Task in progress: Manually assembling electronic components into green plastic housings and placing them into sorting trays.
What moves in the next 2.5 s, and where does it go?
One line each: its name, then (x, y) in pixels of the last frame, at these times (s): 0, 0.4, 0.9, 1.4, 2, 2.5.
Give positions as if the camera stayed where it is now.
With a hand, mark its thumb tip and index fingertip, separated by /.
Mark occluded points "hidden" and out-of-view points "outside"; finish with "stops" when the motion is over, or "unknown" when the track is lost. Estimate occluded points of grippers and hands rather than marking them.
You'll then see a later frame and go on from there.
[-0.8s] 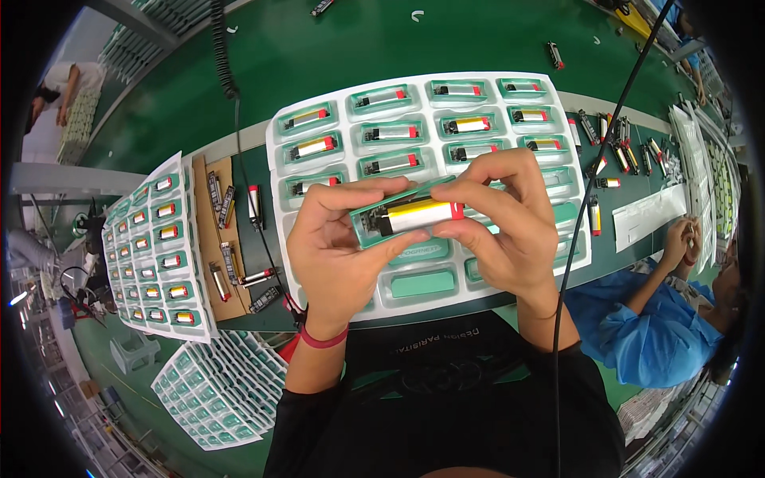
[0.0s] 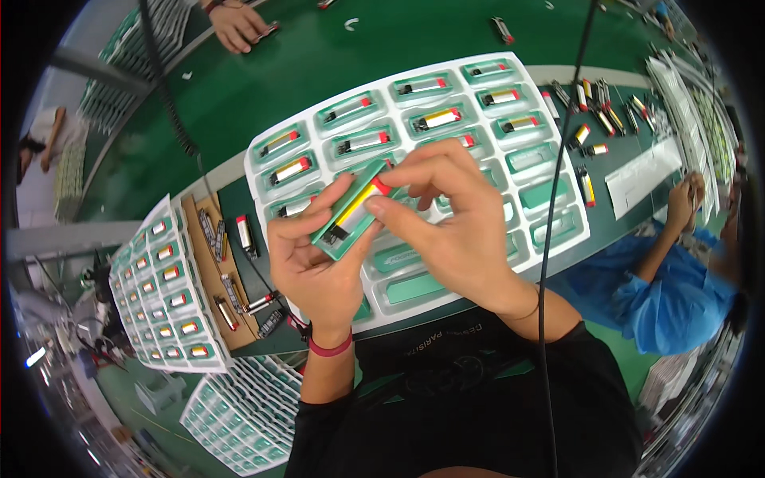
green plastic housing: (353, 209) (376, 217) (381, 246) (373, 241) (280, 258) (315, 241)
battery module with red cap: (357, 208) (385, 221) hidden hidden hidden (316, 239)
left hand: (378, 223)/(323, 214) (373, 243)/(354, 200) (375, 260)/(374, 231) (358, 258)/(359, 234) (278, 269)/(266, 231) (239, 224)/(227, 218)
right hand: (381, 212)/(392, 176) (392, 228)/(391, 187) (397, 252)/(391, 231) (391, 248)/(388, 226) (310, 267)/(300, 239) (333, 233)/(332, 224)

